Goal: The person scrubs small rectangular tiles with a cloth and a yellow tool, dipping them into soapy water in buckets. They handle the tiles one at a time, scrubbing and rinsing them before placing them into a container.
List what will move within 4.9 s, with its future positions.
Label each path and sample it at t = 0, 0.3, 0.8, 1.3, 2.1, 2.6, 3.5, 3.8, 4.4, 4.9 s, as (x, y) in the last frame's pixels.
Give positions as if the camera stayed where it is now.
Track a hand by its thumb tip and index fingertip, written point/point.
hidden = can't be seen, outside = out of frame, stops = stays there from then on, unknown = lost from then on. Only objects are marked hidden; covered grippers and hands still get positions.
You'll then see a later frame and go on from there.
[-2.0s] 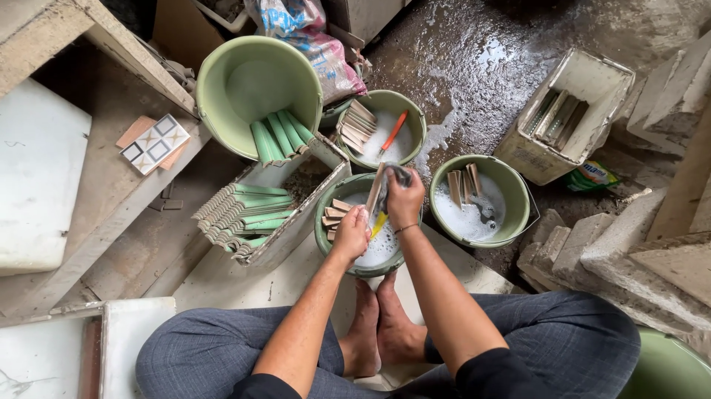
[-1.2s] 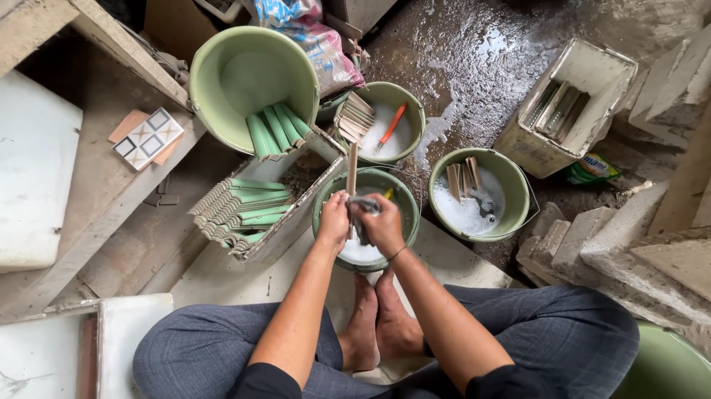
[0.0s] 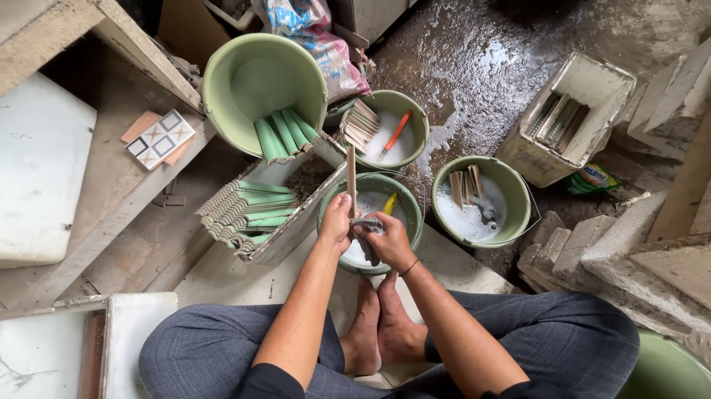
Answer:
gray scrubbing cloth: (368, 231) (395, 177) (400, 178) (395, 181) (387, 189) (374, 212) (376, 212) (368, 235) (403, 180) (404, 202)
narrow green tile with tan back: (352, 188) (374, 202) (377, 207) (374, 208) (368, 203) (361, 197) (362, 194) (356, 193) (380, 211) (378, 204)
left hand: (348, 195)/(355, 191) (367, 207)/(374, 201) (380, 208)/(386, 216) (369, 199)/(375, 194) (367, 200)/(371, 198) (355, 191)/(363, 187) (354, 186)/(362, 186) (346, 185)/(357, 195) (391, 208)/(383, 184) (373, 193)/(385, 198)
right hand: (352, 230)/(359, 222) (383, 175)/(389, 174) (395, 160)/(396, 163) (394, 165)/(396, 168) (378, 178)/(383, 178) (355, 209)/(365, 205) (356, 211)/(367, 208) (353, 233)/(362, 228) (391, 167)/(394, 167) (395, 189)/(394, 182)

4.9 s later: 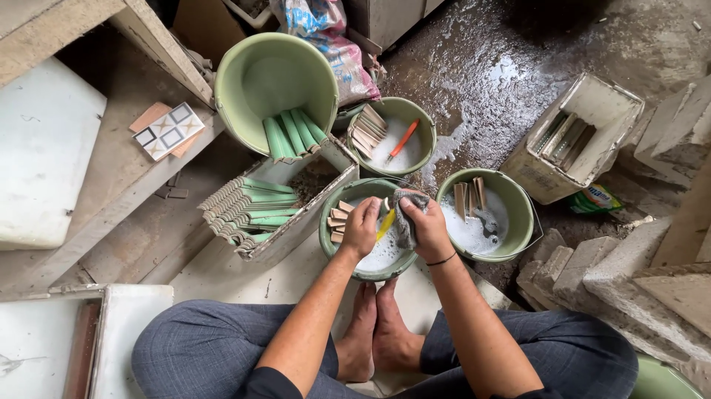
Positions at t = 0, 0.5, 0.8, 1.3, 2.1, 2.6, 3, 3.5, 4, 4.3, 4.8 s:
gray scrubbing cloth: (407, 211) (395, 216) (399, 217) (396, 218) (400, 217) (391, 224) (428, 202) (399, 217) stops
narrow green tile with tan back: (380, 211) (374, 213) (375, 211) (376, 212) (376, 211) (333, 204) (382, 194) (378, 209) stops
left hand: (376, 200)/(387, 206) (374, 200)/(377, 220) (369, 200)/(375, 218) (373, 199)/(377, 219) (373, 192)/(375, 220) (274, 182)/(309, 193) (360, 200)/(362, 189) (369, 195)/(382, 210) (378, 198)/(384, 213) stops
right hand: (398, 197)/(397, 190) (385, 205)/(386, 210) (384, 190)/(381, 203) (375, 202)/(376, 205) (383, 201)/(384, 195) (377, 210)/(377, 207) (413, 204)/(416, 192) (383, 203)/(383, 197) (386, 200)/(385, 201) (380, 205)/(382, 202) (386, 208)/(393, 203)

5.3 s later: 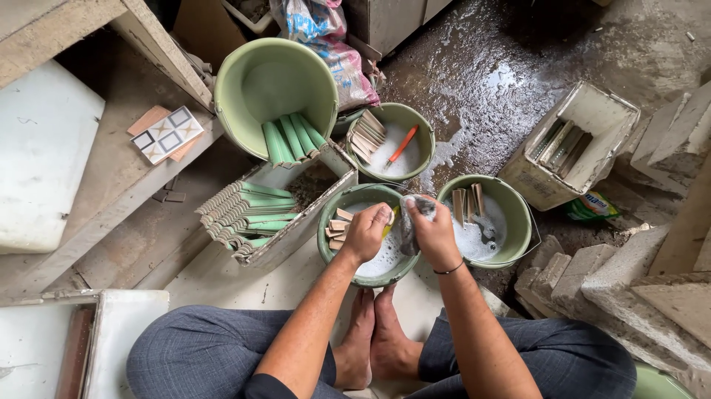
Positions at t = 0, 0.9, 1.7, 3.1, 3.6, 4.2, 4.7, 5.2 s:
gray scrubbing cloth: (411, 218) (407, 221) (406, 217) (391, 232) (397, 224) (411, 216) (446, 203) (528, 180)
narrow green tile with tan back: (390, 216) (393, 217) (391, 215) (360, 215) (350, 194) (363, 191) (387, 192) (503, 195)
left hand: (383, 206)/(386, 225) (387, 210)/(395, 224) (384, 207)/(390, 223) (324, 178)/(354, 187) (367, 192)/(354, 177) (342, 184)/(336, 163) (346, 187)/(342, 172) (380, 214)/(379, 202)
right hand: (409, 203)/(407, 204) (401, 209)/(399, 205) (393, 204)/(397, 198) (376, 235)/(375, 225) (382, 225)/(387, 215) (398, 210)/(404, 201) (426, 196)/(431, 188) (527, 185)/(522, 175)

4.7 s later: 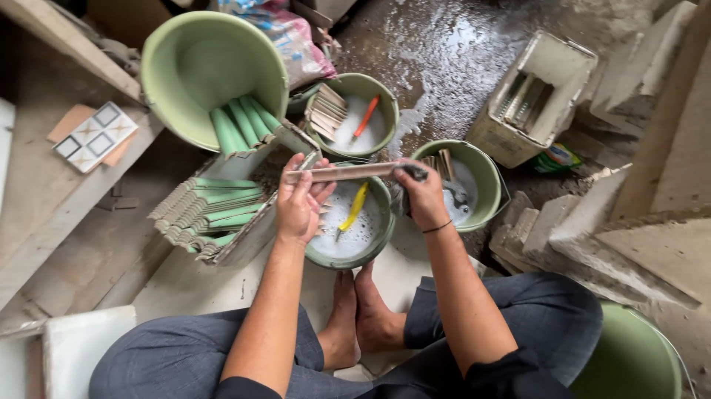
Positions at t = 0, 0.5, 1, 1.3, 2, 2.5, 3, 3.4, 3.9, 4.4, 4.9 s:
gray scrubbing cloth: (412, 175) (493, 141) (464, 165) (473, 167) (370, 189) (378, 191) (363, 204) (378, 192) (365, 202) (360, 205) (365, 195)
narrow green tile with tan back: (349, 172) (469, 160) (456, 172) (451, 168) stops
narrow tile with tan back: hidden hidden hidden hidden hidden (334, 199) (339, 192) (361, 183) (328, 194) (325, 197) (347, 201)
left hand: (306, 172)/(300, 156) (347, 195)/(345, 182) (324, 204)/(323, 196) (309, 214)/(310, 210) (310, 202)/(310, 201) (322, 189)/(322, 196) (333, 205)/(316, 206) (356, 230)/(342, 193) (336, 194)/(336, 186) (314, 195)/(316, 192) (335, 235)/(333, 214)
right hand: (391, 171)/(395, 162) (492, 146)/(486, 136) (473, 166)/(457, 154) (474, 172)/(467, 158) (357, 196)/(352, 180) (366, 196)/(363, 181) (353, 180)/(354, 188) (364, 178)/(376, 166) (357, 197)/(362, 185) (358, 199)/(359, 186) (357, 182)/(364, 176)

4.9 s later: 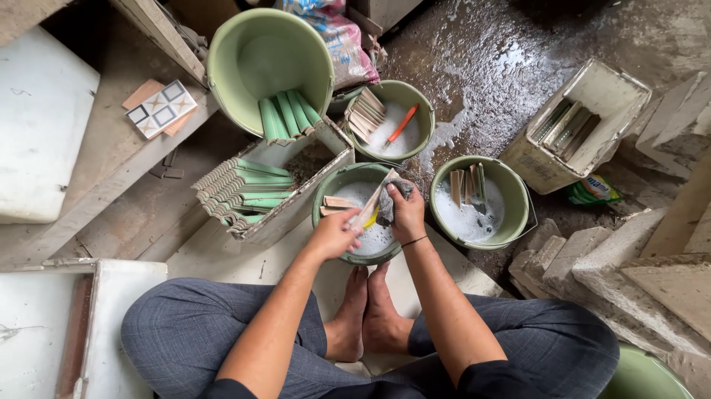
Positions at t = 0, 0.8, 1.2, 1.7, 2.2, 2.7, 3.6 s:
gray scrubbing cloth: (392, 197) (374, 203) (400, 184) (394, 178) (390, 197) (372, 188) (377, 177)
narrow tile with tan back: (374, 199) (372, 190) (377, 200) (374, 197) (373, 207) (372, 172) (373, 169)
left hand: (358, 230)/(359, 210) (369, 208)/(365, 209) (373, 216)/(371, 210) (373, 213)/(373, 211) (366, 228)/(366, 213) (364, 195)/(365, 197) (371, 194)/(372, 191)
right hand: (387, 184)/(394, 179) (373, 207)/(372, 194) (394, 181)/(398, 172) (390, 175)/(396, 166) (381, 199)/(388, 190) (371, 192)/(371, 178) (373, 176)/(378, 164)

